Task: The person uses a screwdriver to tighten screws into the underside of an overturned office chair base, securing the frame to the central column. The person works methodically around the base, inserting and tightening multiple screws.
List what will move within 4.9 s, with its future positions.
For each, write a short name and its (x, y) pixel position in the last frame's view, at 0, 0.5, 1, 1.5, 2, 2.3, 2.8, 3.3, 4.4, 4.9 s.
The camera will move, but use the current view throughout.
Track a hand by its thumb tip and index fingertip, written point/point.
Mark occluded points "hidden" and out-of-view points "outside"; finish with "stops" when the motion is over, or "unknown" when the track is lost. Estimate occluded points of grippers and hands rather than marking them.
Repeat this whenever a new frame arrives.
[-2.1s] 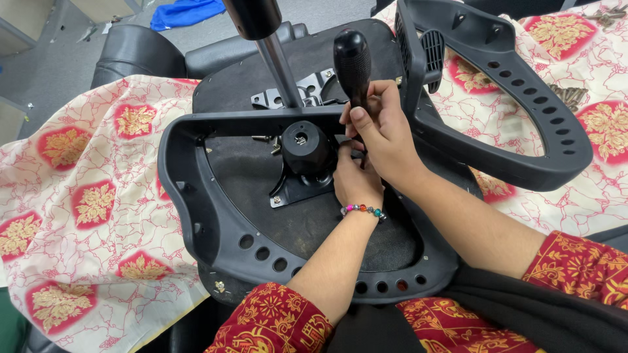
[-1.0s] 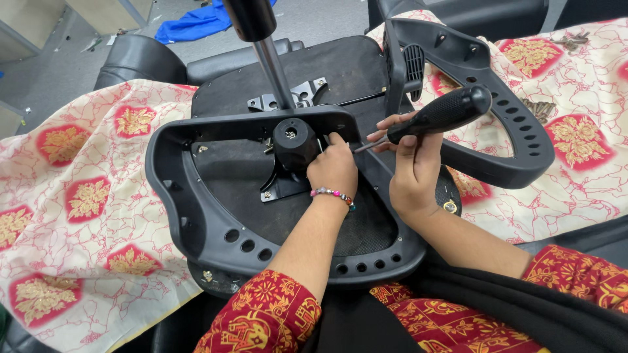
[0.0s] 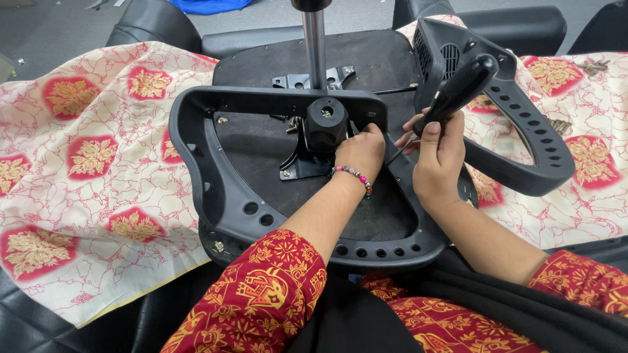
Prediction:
black-handled screwdriver: (444, 106) (444, 102) (444, 102) (442, 103) (441, 103) (441, 101) (441, 101) (449, 102) (488, 120) (487, 125)
left hand: (369, 141)/(363, 133) (367, 141)/(362, 139) (324, 111)/(319, 109) (309, 120)/(307, 124) (326, 112)/(323, 123) (329, 107)/(324, 115) (327, 109)/(324, 117) (334, 124)/(327, 121) (390, 149)/(386, 157) (383, 144)/(383, 153)
right hand: (434, 120)/(428, 113) (431, 118)/(425, 112) (435, 116)/(430, 111) (434, 116)/(429, 111) (432, 117)/(427, 112) (432, 116)/(427, 112) (431, 117)/(426, 111) (438, 118)/(433, 108) (438, 137)/(478, 109) (434, 135)/(471, 107)

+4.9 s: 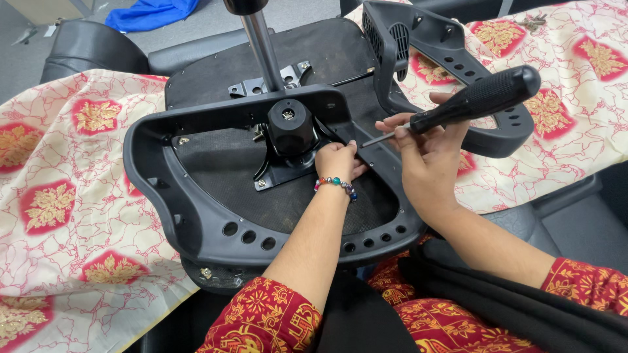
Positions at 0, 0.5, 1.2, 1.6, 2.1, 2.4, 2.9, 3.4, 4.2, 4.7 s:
black-handled screwdriver: (451, 111) (451, 76) (447, 86) (462, 97) (460, 99) (464, 90) (433, 79) (396, 75) (358, 76) (345, 78)
black plastic armrest frame with holes: (234, 111) (228, 112) (221, 112) (215, 116) (201, 119) (205, 119) (208, 125) (209, 121) (214, 124) (218, 128)
left hand: (354, 141)/(355, 150) (348, 130)/(336, 124) (332, 124)/(328, 121) (325, 120)/(325, 116) (371, 132)/(373, 136) (367, 128)/(372, 135) (356, 122)/(368, 135) (365, 124)/(367, 132) (371, 125)/(367, 138) (370, 130)/(365, 134)
right hand: (401, 129)/(432, 96) (407, 100)/(446, 72) (404, 112)/(444, 88) (409, 122)/(453, 95) (412, 120)/(450, 95) (415, 108)/(451, 88) (401, 97)/(432, 72) (372, 96)/(393, 71) (345, 107)/(377, 66) (345, 102)/(351, 87)

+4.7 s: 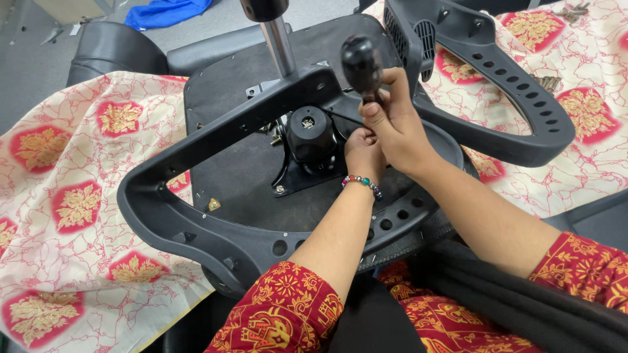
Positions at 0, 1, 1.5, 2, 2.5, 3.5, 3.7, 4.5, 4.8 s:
black-handled screwdriver: (365, 76) (367, 59) (379, 52) (365, 63) (366, 55) (343, 77) (356, 61) (369, 49) (363, 48)
right hand: (364, 102)/(371, 85) (375, 86)/(371, 74) (386, 80)/(365, 77) (385, 77)/(362, 88) (374, 80)/(373, 72) (364, 94)/(352, 94) (371, 80)/(361, 82) (374, 73)/(372, 71) (363, 78)/(370, 73)

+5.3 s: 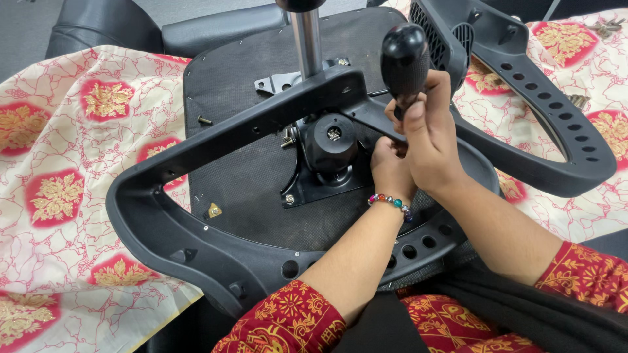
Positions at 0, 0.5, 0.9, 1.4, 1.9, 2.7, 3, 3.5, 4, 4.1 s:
black-handled screwdriver: (405, 76) (371, 92) (383, 75) (398, 60) (396, 69) (388, 78) (371, 76) (418, 61) (394, 71) (392, 70)
left hand: (421, 140)/(407, 145) (420, 143)/(408, 144) (420, 143)/(408, 146) (421, 141)/(410, 148) (423, 145)/(409, 149) (415, 140)/(406, 143) (399, 135)/(398, 140) (407, 140)/(395, 149) (408, 136)/(391, 139) (408, 135)/(396, 136)
right hand: (415, 104)/(408, 90) (398, 101)/(374, 112) (403, 101)/(387, 101) (405, 97)/(395, 92) (403, 101)/(399, 89) (420, 88)/(388, 110) (387, 116)/(391, 96) (410, 97)/(412, 81) (414, 97)/(403, 86) (419, 90)/(395, 91)

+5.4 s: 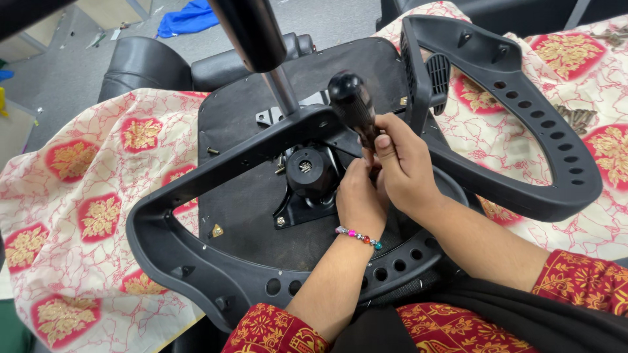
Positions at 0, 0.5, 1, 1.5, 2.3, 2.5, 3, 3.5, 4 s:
black-handled screwdriver: (357, 113) (372, 116) (365, 105) (371, 86) (359, 105) (403, 85) (449, 91) (465, 103) (453, 99)
left hand: (386, 167)/(379, 165) (391, 168)/(394, 170) (397, 166)/(391, 174) (394, 167)/(390, 171) (391, 163)/(388, 168) (394, 159)/(389, 164) (388, 156)/(391, 164) (380, 156)/(387, 168) (376, 164)/(388, 173)
right hand: (376, 135)/(365, 131) (370, 145)/(371, 129) (379, 132)/(366, 127) (373, 122)/(374, 111) (374, 135)/(364, 120) (401, 125)/(389, 106) (432, 132)/(432, 113) (431, 128)/(436, 109) (427, 126)/(429, 110)

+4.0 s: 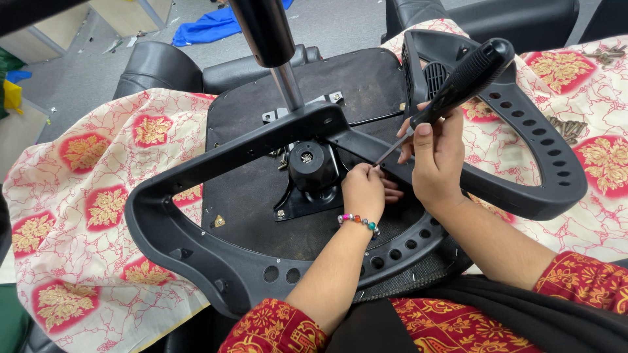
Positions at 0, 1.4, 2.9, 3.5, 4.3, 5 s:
black-handled screwdriver: (446, 98) (449, 105) (449, 105) (459, 108) (480, 109) (511, 120)
black plastic armrest frame with holes: (235, 150) (234, 150) (234, 150) (234, 150) (257, 154) (243, 154)
left hand: (376, 163)/(387, 173) (304, 150)/(303, 133) (302, 153)/(294, 138) (379, 173)/(375, 173) (427, 190)/(424, 188) (426, 178)/(412, 177)
right hand: (422, 122)/(425, 109) (429, 120)/(429, 108) (424, 120)/(429, 107) (439, 121)/(440, 106) (447, 128)/(452, 112) (472, 141)/(474, 131)

